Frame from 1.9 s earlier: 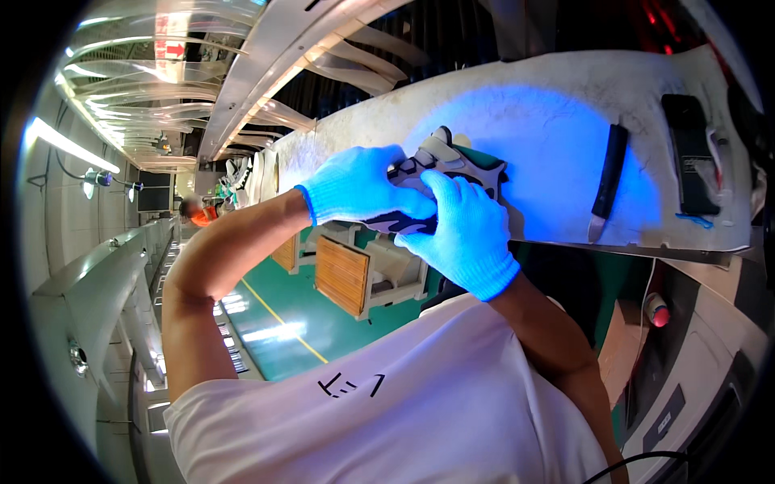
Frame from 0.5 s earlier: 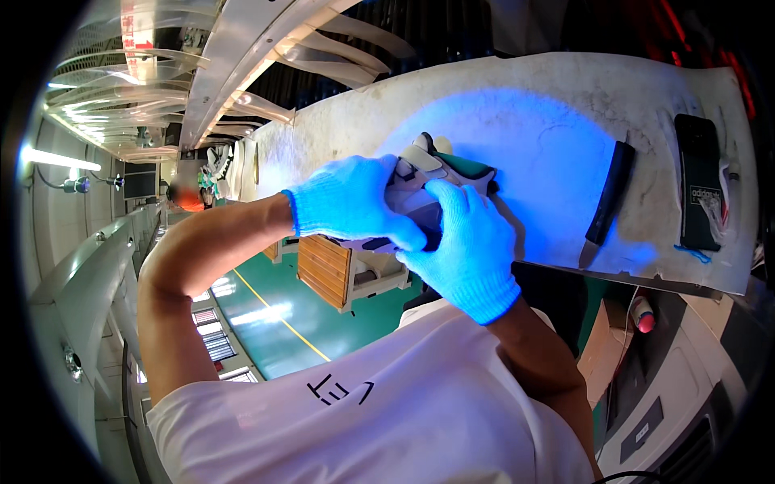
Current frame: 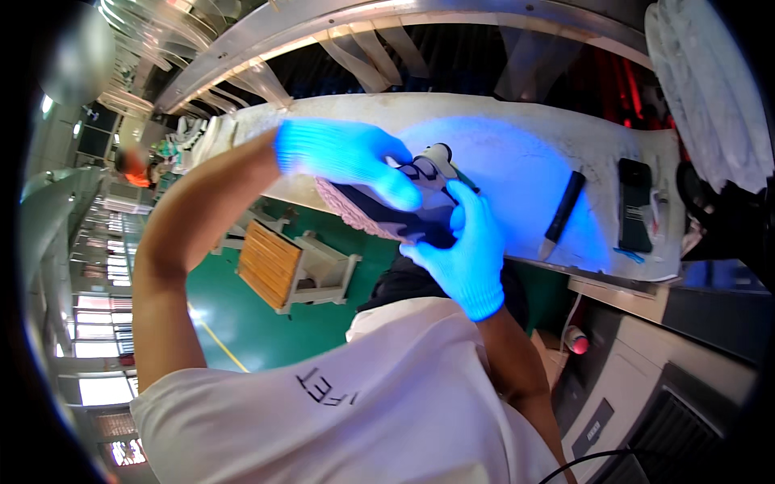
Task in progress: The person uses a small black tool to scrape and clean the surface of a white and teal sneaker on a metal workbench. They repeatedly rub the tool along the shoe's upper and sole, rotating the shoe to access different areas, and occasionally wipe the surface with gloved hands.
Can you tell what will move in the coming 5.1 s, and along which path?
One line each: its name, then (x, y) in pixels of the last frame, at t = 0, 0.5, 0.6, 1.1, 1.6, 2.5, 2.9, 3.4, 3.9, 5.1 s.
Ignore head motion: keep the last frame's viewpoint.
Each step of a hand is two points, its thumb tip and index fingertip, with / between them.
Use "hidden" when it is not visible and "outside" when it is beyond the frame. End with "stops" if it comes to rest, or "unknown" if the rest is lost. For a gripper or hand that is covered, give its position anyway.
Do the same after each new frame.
white, black and teal sneaker: (406, 200) (463, 235) (469, 235) (452, 258) (374, 247) (432, 268) (456, 271) (451, 256) (444, 265) (466, 193)
left hand: (404, 211)/(404, 173) (435, 265)/(419, 212) (439, 284)/(430, 246) (453, 312)/(434, 271) (365, 331)/(345, 313) (434, 339)/(450, 337) (456, 353)/(463, 325) (447, 354)/(450, 315) (429, 320)/(426, 271) (490, 279)/(507, 236)
right hand: (410, 244)/(451, 186) (452, 276)/(484, 230) (455, 275)/(484, 227) (426, 309)/(457, 241) (332, 327)/(354, 273) (431, 370)/(452, 346) (450, 369)/(464, 353) (442, 365)/(450, 336) (419, 348)/(441, 270) (488, 272)/(513, 233)

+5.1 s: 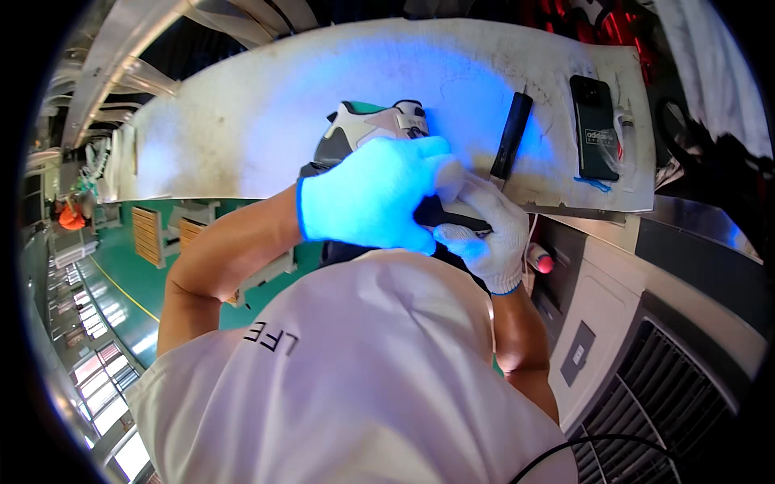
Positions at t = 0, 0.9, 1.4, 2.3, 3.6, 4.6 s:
white, black and teal sneaker: (387, 139) (401, 168) (383, 134) (408, 126) (352, 64) (380, 257)
left hand: (435, 239)/(448, 184) (395, 214)/(382, 178) (406, 206)/(409, 177) (321, 197)/(331, 103) (400, 135)/(343, 77) (384, 299)/(361, 282)
right hand: (432, 230)/(454, 177) (435, 228)/(451, 167) (414, 208)/(439, 139) (463, 74)/(431, 79) (342, 68)/(381, 24) (389, 308)/(392, 273)

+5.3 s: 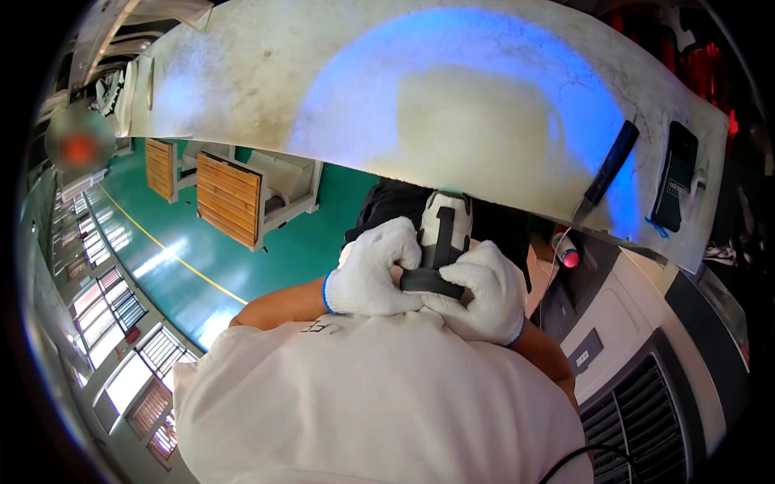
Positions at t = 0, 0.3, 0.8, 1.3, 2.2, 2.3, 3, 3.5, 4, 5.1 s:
white, black and teal sneaker: (441, 244) (442, 243) (448, 239) (507, 314) (475, 300) (481, 308) (391, 260) (387, 212) (375, 199) (359, 195)
black-handled scraping knife: (608, 169) (608, 169) (608, 169) (608, 169) (608, 169) (608, 169) (608, 169) (556, 171) (489, 183) (467, 173)
left hand: (421, 290)/(402, 266) (429, 291)/(409, 262) (451, 281)/(446, 193) (499, 335)/(515, 327) (484, 354)/(448, 314) (486, 360)/(468, 328) (395, 311)/(290, 209) (372, 270)/(326, 154) (385, 251)/(342, 133) (377, 247)/(325, 161)
right hand: (428, 293)/(443, 272) (431, 294)/(450, 271) (443, 285)/(477, 201) (498, 355)/(562, 209) (456, 367)/(526, 259) (457, 373)/(541, 259) (602, 123)/(660, 119) (559, 105)/(543, 96) (568, 53)/(517, 110) (597, 74)/(534, 107)

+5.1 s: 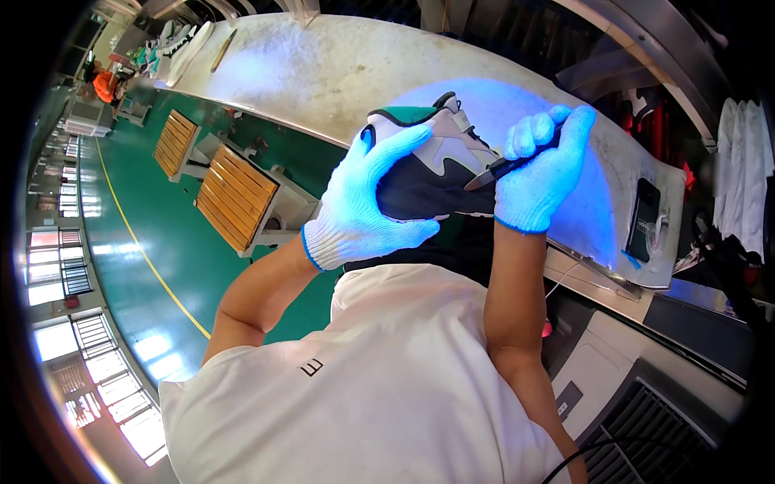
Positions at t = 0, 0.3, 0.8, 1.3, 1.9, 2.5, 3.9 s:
white, black and teal sneaker: (438, 163) (435, 157) (430, 162) (453, 149) (473, 150) (505, 149) (511, 149)
black-handled scraping knife: (515, 161) (506, 157) (498, 165) (525, 122) (553, 118) (584, 167) (571, 163)
left hand: (428, 220)/(430, 126) (426, 216)/(428, 122) (431, 222)/(435, 131) (427, 196)/(437, 127) (447, 182)/(446, 123) (442, 173)/(461, 125) (509, 182)/(526, 77)
right hand: (588, 113)/(555, 128) (583, 106)/(546, 116) (576, 105)/(544, 118) (529, 55)/(528, 70) (544, 63)/(557, 84) (569, 127)/(559, 128) (555, 118)/(556, 122)

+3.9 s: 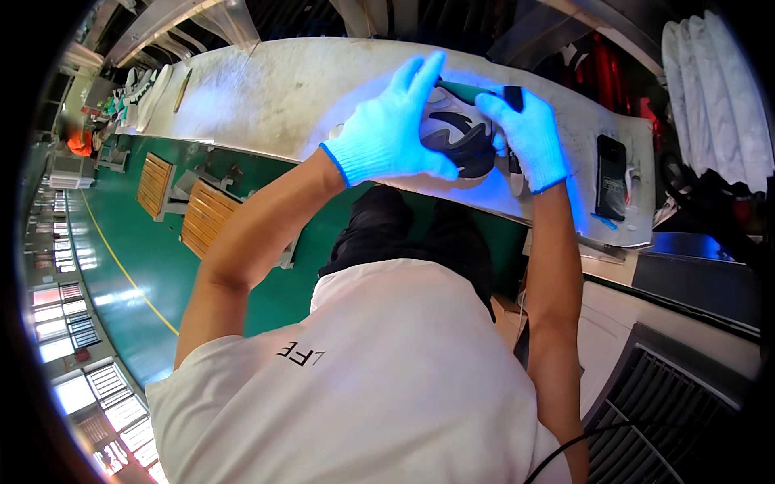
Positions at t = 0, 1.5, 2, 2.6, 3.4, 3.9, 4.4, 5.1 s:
white, black and teal sneaker: (446, 133) (437, 147) (428, 152) (426, 154) (409, 175) (415, 192) (417, 189) (409, 196)
black-handled scraping knife: (513, 136) (551, 140) (551, 140) (551, 140) (551, 140) (551, 140) (508, 183) (472, 143)
left hand: (447, 166)/(444, 60) (430, 195)/(470, 135) (425, 196)/(459, 141) (421, 192)/(459, 145) (405, 212)/(391, 120) (412, 214)/(405, 147) (417, 207)/(410, 163) (387, 217)/(398, 179)
right hand: (486, 94)/(492, 98) (453, 192)/(469, 140) (464, 208)/(464, 169) (470, 193)/(454, 151) (448, 222)/(477, 176) (526, 149)/(556, 121) (509, 139)/(502, 155) (451, 147)/(450, 156)

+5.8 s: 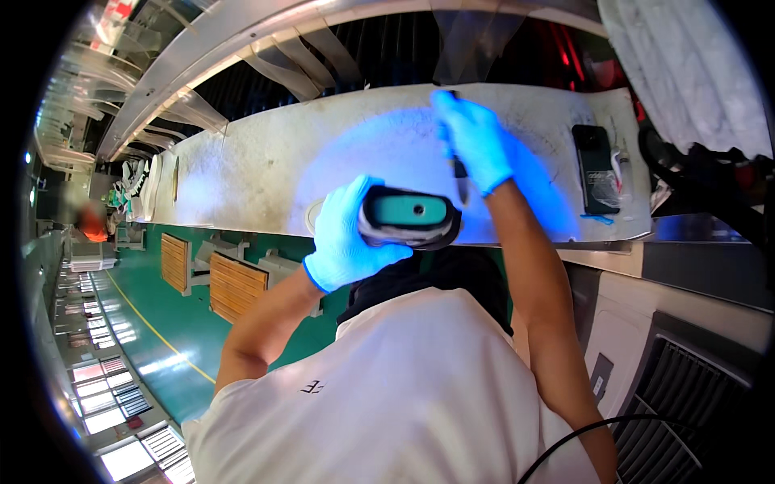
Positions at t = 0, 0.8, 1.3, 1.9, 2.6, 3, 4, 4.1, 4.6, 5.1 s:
white, black and teal sneaker: (397, 218) (408, 148) (414, 153) (406, 104) hidden hidden hidden hidden hidden hidden
black-handled scraping knife: (458, 155) (472, 191) (514, 159) (518, 170) (522, 185) stops
left hand: (402, 250)/(375, 186) (389, 182)/(385, 116) (394, 185)/(384, 127) (344, 195)/(280, 150) (371, 192)/(353, 167) (374, 192)/(358, 168) (412, 80)/(394, 62) (443, 49)/(421, 31) (487, 26)/outside (504, 37)/outside
right hand: (436, 99)/(434, 125) (449, 193)/(459, 189) (494, 159)/(515, 143) (484, 152)/(485, 111) unknown

